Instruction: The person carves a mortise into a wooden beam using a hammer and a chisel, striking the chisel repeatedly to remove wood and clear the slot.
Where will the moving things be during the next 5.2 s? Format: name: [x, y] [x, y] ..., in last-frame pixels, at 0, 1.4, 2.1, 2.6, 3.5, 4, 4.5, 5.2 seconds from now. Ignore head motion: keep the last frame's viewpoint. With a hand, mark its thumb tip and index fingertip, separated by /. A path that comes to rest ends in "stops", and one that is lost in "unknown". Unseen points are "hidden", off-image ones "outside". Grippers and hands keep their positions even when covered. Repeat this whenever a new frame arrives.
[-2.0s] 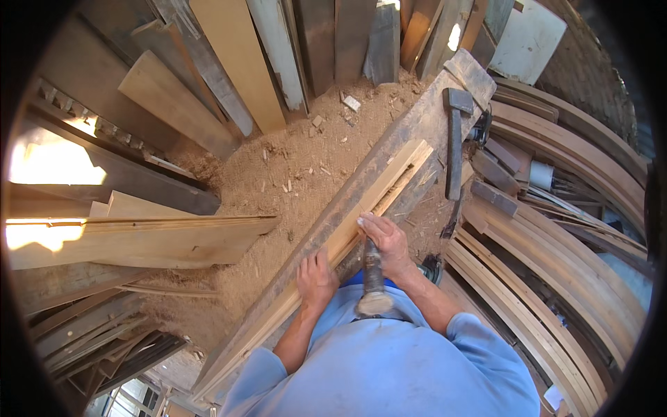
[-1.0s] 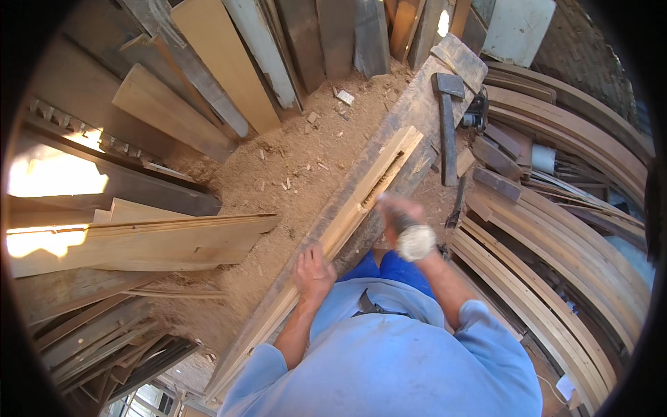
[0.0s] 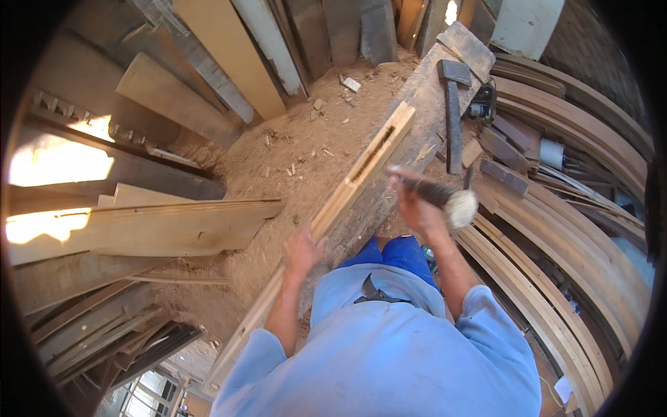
long pale wooden beam with mortise: [315, 231] [319, 239] [322, 238] [320, 236] [322, 234] [320, 234] [303, 219] [283, 230]
chisel with round wooden handle: [429, 193] [424, 172] [383, 232] [417, 193] [441, 155] [426, 166] [438, 157] [485, 164]
left hand: [325, 243]/[311, 226] [329, 247]/[323, 233] [329, 249]/[322, 235] [327, 248]/[321, 236] [328, 249]/[321, 235] [327, 246]/[321, 236] [322, 234]/[305, 214] [314, 228]/[294, 208]
right hand: [394, 179]/[391, 171] [408, 145]/[404, 132] [378, 199]/[369, 186] [401, 161]/[399, 145] [419, 140]/[416, 124] [412, 153]/[417, 131] [413, 171]/[410, 169] [474, 195]/[473, 189]

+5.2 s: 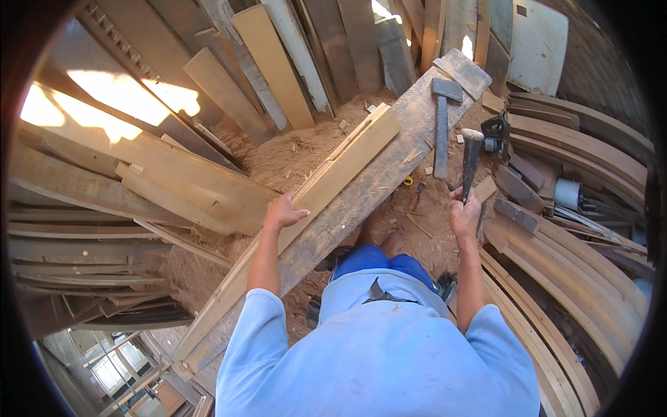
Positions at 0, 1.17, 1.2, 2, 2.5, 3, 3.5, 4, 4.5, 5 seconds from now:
long pale wooden beam with mortise: [287, 223] [279, 269] stops
chisel with round wooden handle: [469, 170] [304, 273] [303, 278] [310, 271] [271, 268] [240, 290] [249, 277] [250, 277] [245, 317] [257, 330]
dark axe-headed hammer: [443, 113] [442, 112] [446, 111] [442, 185] [385, 298] [324, 365] [253, 404] [230, 390] stops
left hand: [307, 213]/[295, 195] [326, 258]/[302, 231] [323, 264]/[297, 237] [315, 261]/[302, 249] [281, 272]/[284, 258] [255, 295]/[248, 284] [255, 287]/[249, 273] [255, 288]/[250, 272] [254, 326]/[255, 321] [271, 341]/[265, 337]
right hand: [458, 201]/[456, 195] [432, 150]/[445, 135] [435, 149]/[449, 133] [426, 197]/[426, 198] [377, 290]/[379, 293] [312, 361]/[317, 360] [244, 389]/[251, 392] [220, 374]/[226, 378] [227, 377]/[232, 379] [229, 378]/[235, 378]

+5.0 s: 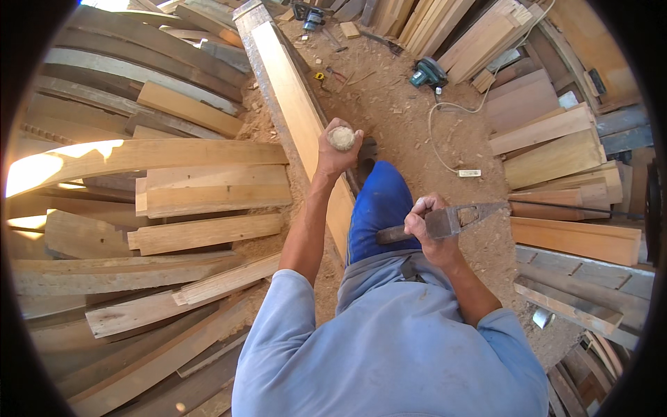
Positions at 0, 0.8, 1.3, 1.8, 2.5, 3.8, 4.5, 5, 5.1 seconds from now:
chisel with round wooden handle: [341, 144] [345, 158] [333, 143] [342, 145] [353, 157] [362, 156] [345, 157] [350, 149] [353, 150]
dark axe-headed hammer: [436, 225] [387, 152] [405, 148] [461, 148] [405, 147] [459, 151] [399, 161] [447, 149] [452, 148]
left hand: [361, 132]/[351, 134] [365, 153]/[362, 137] [352, 135]/[345, 136] [362, 137]/[354, 139] [369, 156]/[368, 140] [380, 151]/[372, 150] [364, 153]/[357, 150] [370, 144]/[361, 145] [371, 146]/[363, 146]
right hand: [408, 216]/[416, 214] [376, 155]/[385, 152] [388, 161]/[391, 149] [424, 145]/[427, 144] [384, 159]/[392, 158] [424, 149]/[426, 149] [390, 174]/[394, 172] [422, 155]/[423, 147] [426, 151]/[427, 144]

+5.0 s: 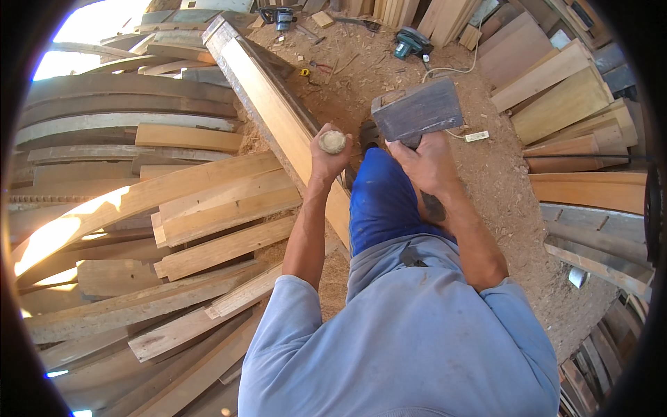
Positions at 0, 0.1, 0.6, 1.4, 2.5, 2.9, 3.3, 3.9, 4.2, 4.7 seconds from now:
chisel with round wooden handle: [332, 145] [335, 145] [350, 154] [323, 133] [338, 158] [307, 140] [417, 170] [415, 179] [420, 184] [424, 181]
dark axe-headed hammer: [419, 127] [424, 125] [395, 128] [406, 128] [367, 146] [405, 143] [434, 146] [435, 151] [441, 152] [448, 151]
left hand: [351, 136]/[343, 138] [353, 137]/[345, 139] [364, 151]/[360, 139] [341, 120]/[332, 125] [355, 149]/[350, 133] [329, 115]/[318, 118] [402, 174]/[392, 147] [335, 163]/[332, 157] [342, 170]/[337, 162] [340, 171]/[337, 171]
right hand: [392, 140]/[393, 130] [396, 135]/[396, 127] [380, 146]/[385, 142] [387, 146]/[385, 133] [367, 157]/[375, 154] [380, 155]/[382, 151] [417, 150]/[415, 142] [418, 161]/[415, 151] [423, 162]/[422, 148] [429, 158]/[427, 150]

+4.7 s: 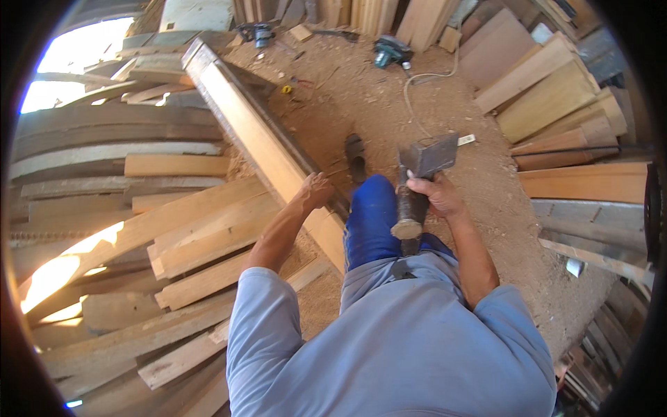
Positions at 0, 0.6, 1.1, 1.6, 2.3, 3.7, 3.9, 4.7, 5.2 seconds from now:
long pale wooden beam with mortise: [281, 172] [281, 172] [283, 182] [307, 206] [326, 244] [383, 304] stops
chisel with round wooden handle: [406, 203] [417, 178] [419, 172] [400, 166] [415, 200] [502, 306] [503, 323] [476, 366] [448, 376]
dark axe-headed hammer: [428, 171] [433, 154] [429, 148] [411, 144] [425, 177] [517, 287] [518, 306] [496, 350] [499, 362]
left hand: [325, 194]/[323, 194] [345, 232]/[308, 237] [339, 215]/[304, 221] [412, 307]/[379, 305] [360, 252]/[324, 252] [407, 334]/[393, 335] [406, 333]/[393, 334] [461, 349]/[450, 351] [466, 368]/[457, 371]
right hand: [409, 181]/[408, 171] [422, 160]/[420, 154] [416, 154]/[415, 149] [396, 155]/[393, 150] [411, 184]/[408, 182] [505, 296]/[504, 287] [506, 313]/[504, 305] [484, 358]/[483, 353] [486, 372]/[487, 370]

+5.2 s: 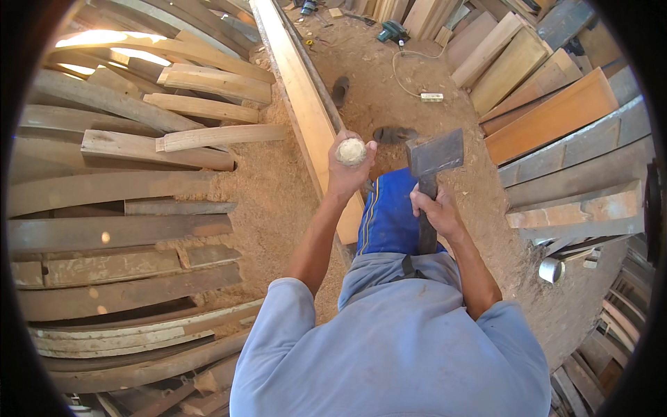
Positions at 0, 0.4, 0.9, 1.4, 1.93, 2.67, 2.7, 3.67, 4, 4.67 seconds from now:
chisel with round wooden handle: [351, 155] [357, 164] [361, 182] [350, 174] [363, 189] [345, 167] [347, 170] [360, 201] [356, 217] [360, 166]
dark axe-headed hammer: [431, 172] [513, 158] [522, 169] [531, 169] [397, 173] [473, 170] [486, 171] [424, 164] [392, 206] [520, 189]
left hand: [375, 145]/[364, 145] [378, 156]/[369, 156] [379, 174]/[375, 173] [369, 167]/[367, 164] [381, 184]/[379, 169] [362, 161]/[362, 159] [365, 164]/[365, 162] [378, 198]/[377, 190] [374, 211]/[375, 197] [379, 158]/[378, 154]
right hand: [414, 194]/[417, 198] [461, 177]/[461, 176] [450, 167]/[455, 161] [458, 163]/[472, 156] [406, 189]/[410, 177] [434, 190]/[439, 178] [440, 190]/[447, 180] [408, 195]/[414, 176] [397, 221]/[405, 210] [464, 195]/[469, 198]

